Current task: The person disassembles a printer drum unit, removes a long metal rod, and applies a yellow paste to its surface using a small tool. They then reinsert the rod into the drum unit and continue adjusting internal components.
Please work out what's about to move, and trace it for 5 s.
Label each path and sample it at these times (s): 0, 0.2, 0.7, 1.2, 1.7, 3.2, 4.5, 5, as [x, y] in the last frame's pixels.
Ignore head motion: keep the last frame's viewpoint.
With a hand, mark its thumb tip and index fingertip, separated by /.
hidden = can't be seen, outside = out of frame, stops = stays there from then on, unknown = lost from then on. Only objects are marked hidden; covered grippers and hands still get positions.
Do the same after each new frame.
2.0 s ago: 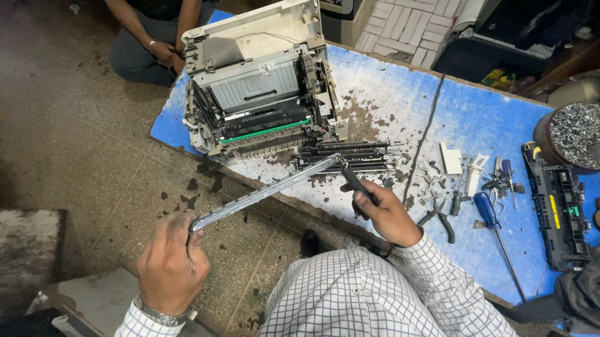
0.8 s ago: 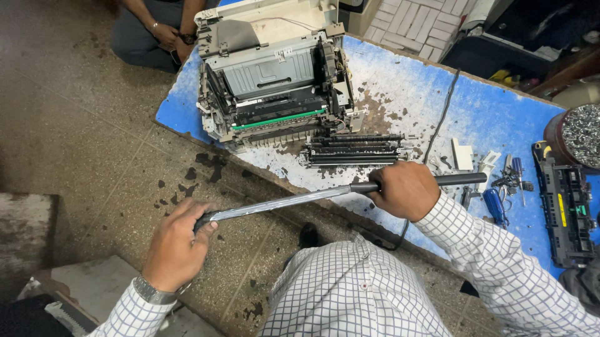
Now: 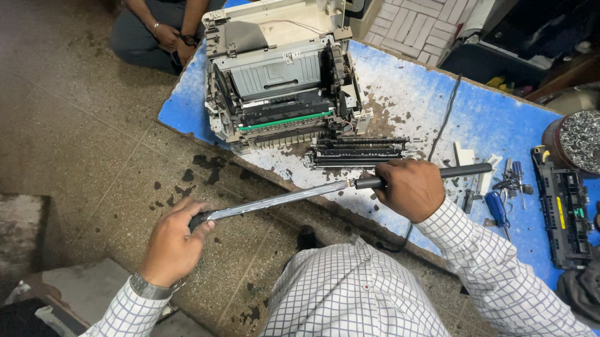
long silver metal rod (heating element): [275, 201] [274, 200] [277, 201] [283, 205] [299, 201] hidden hidden hidden
black roller sleeve tube: [424, 176] [421, 186] [416, 183] [400, 186] [375, 186] [242, 196] [251, 219] [251, 221]
left hand: [211, 223]/[212, 209] [208, 222]/[210, 205] [204, 220]/[208, 200] [222, 221]/[225, 207] [265, 216]/[263, 201] [222, 227]/[218, 224] [219, 259]/[201, 255] [206, 260]/[196, 247]
right hand: [378, 186]/[386, 179] [374, 188]/[385, 188] [365, 194]/[378, 187] [355, 199]/[366, 195] [333, 201]/[339, 193] [353, 159]/[356, 138] [351, 159]/[346, 143] [335, 169]/[327, 156]

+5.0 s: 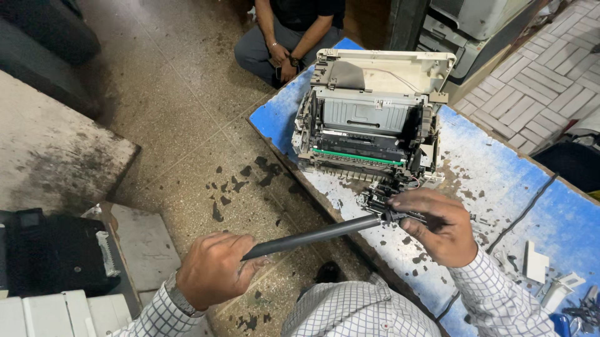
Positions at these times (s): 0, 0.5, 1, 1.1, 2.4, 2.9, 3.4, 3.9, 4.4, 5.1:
black roller sleeve tube: [305, 239] [307, 239] [310, 244] [311, 243] [335, 234] [340, 218] [344, 220] [348, 216] [345, 215] [352, 219]
left hand: [256, 257]/[253, 242] [258, 257]/[259, 252] [268, 264]/[260, 268] [267, 263]/[260, 268] [345, 238]/[354, 216] [341, 223]/[360, 211] [342, 226]/[360, 203] [350, 222]/[362, 194] [350, 221]/[363, 192] [353, 223]/[372, 201]
right hand: [401, 223]/[397, 208] [397, 226]/[390, 215] [390, 238]/[382, 219] [389, 236]/[381, 217] [376, 241]/[374, 231] [361, 235]/[360, 242] [374, 207]/[374, 206] [358, 237]/[358, 237] [365, 222]/[359, 220] [375, 213]/[379, 208]

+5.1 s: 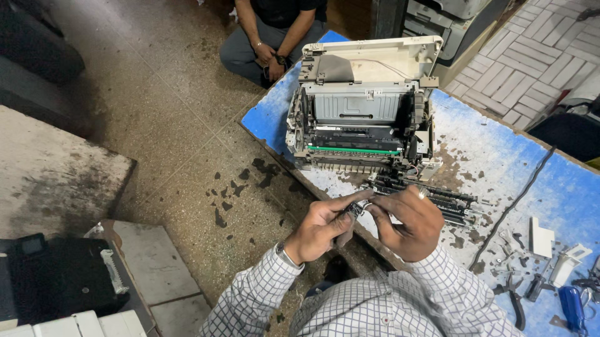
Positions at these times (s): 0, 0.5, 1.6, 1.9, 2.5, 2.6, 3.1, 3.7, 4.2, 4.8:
black roller sleeve tube: [351, 213] [310, 226] [428, 243] [415, 228] [418, 215] stops
left hand: [351, 217]/[369, 193] [364, 225]/[383, 199] [385, 223]/[376, 215] [355, 206]/[356, 199] [364, 206]/[361, 196] [365, 206]/[362, 196] stops
right hand: [373, 205]/[377, 200] [421, 240]/[429, 230] [494, 277]/[486, 267] [478, 251]/[476, 240] [474, 231]/[483, 229] [475, 231]/[484, 229] [477, 229]/[483, 228] [478, 226]/[486, 224] stops

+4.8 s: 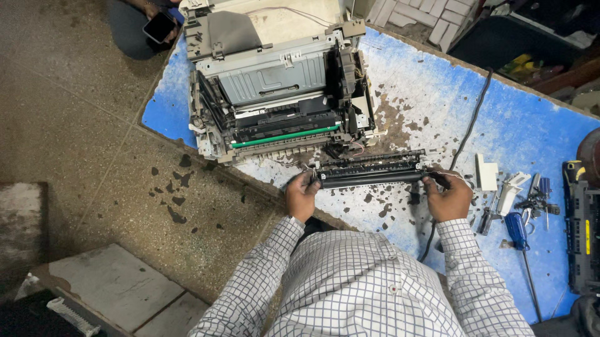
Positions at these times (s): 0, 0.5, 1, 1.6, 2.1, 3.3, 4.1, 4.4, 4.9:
black roller sleeve tube: [370, 179] [371, 178] [371, 179] [372, 181] [375, 184] [387, 236] hidden hidden hidden
printer fuser roller frame assembly: [368, 167] [368, 167] [368, 167] [368, 167] [373, 174] [378, 224] [362, 288] [380, 289] [378, 280]
left hand: [319, 184]/[312, 172] [319, 184]/[313, 172] [320, 187]/[314, 175] [319, 185]/[313, 175] [328, 186]/[314, 177] [382, 241]/[402, 203] [355, 289]/[374, 295] [371, 284]/[389, 296] [372, 282]/[392, 291]
right hand: [426, 178]/[435, 171] [428, 176]/[435, 170] [431, 177]/[438, 171] [429, 178]/[435, 172] [431, 184]/[441, 187] [439, 226]/[435, 220] [435, 316]/[433, 314] [454, 314]/[453, 310] [455, 307]/[456, 300]

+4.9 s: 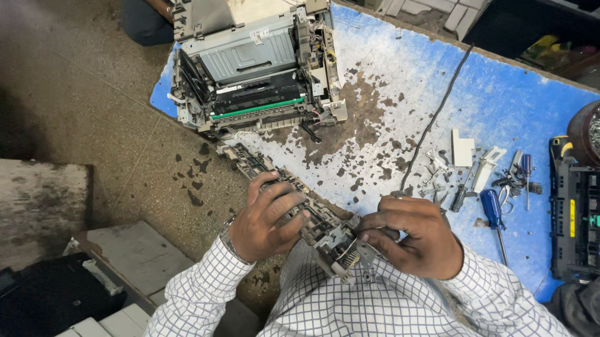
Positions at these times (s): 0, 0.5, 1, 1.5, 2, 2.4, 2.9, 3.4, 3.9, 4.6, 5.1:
printer fuser roller frame assembly: [295, 208] [291, 210] [288, 210] [286, 212] [301, 212] [299, 211] [304, 221] [306, 220] [309, 218] [317, 215] [323, 216]
left hand: [303, 219]/[305, 216] [300, 219]/[300, 216] [296, 222]/[296, 217] [288, 239]/[265, 214] [281, 237]/[278, 214] [292, 222]/[281, 219] [297, 225]/[288, 236] [299, 232]/[290, 239] [306, 229]/[293, 237] [322, 229]/[315, 230] [326, 229]/[318, 228]
right hand: [365, 236]/[364, 227] [355, 235]/[353, 227] [356, 235]/[355, 228] [335, 243]/[327, 239] [331, 260]/[324, 259] [343, 261]/[343, 258] [349, 259]/[345, 254] [347, 256]/[345, 250] [354, 264]/[344, 249] [349, 260]/[349, 254] [347, 259]/[349, 250]

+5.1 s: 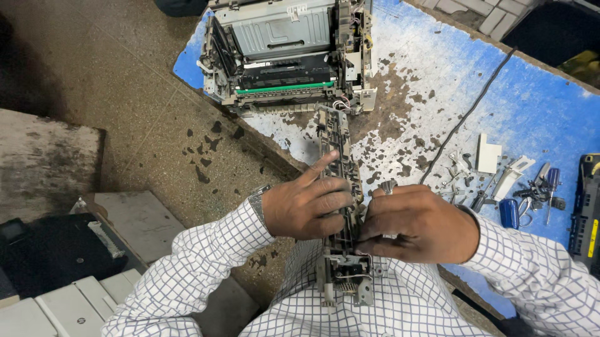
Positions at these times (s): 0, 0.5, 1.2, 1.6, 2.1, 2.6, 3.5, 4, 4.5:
printer fuser roller frame assembly: [341, 203] [330, 188] [339, 202] [334, 201] [335, 206] [334, 204] [333, 200] [340, 188] [341, 177]
left hand: [343, 217]/[335, 215] [329, 202]/[319, 205] [340, 213]/[335, 212] [338, 217]/[335, 219] [337, 222]/[328, 225] [332, 227]/[320, 227] [320, 235]/[327, 222] [340, 215]/[325, 216] [351, 199]/[345, 199]
right hand: [364, 249]/[367, 239] [365, 232]/[372, 221] [376, 232]/[369, 227] [371, 221]/[367, 221] [360, 226]/[358, 217] [362, 212]/[364, 206] [362, 208]/[364, 198] [373, 193]/[371, 179] [370, 178]/[374, 147]

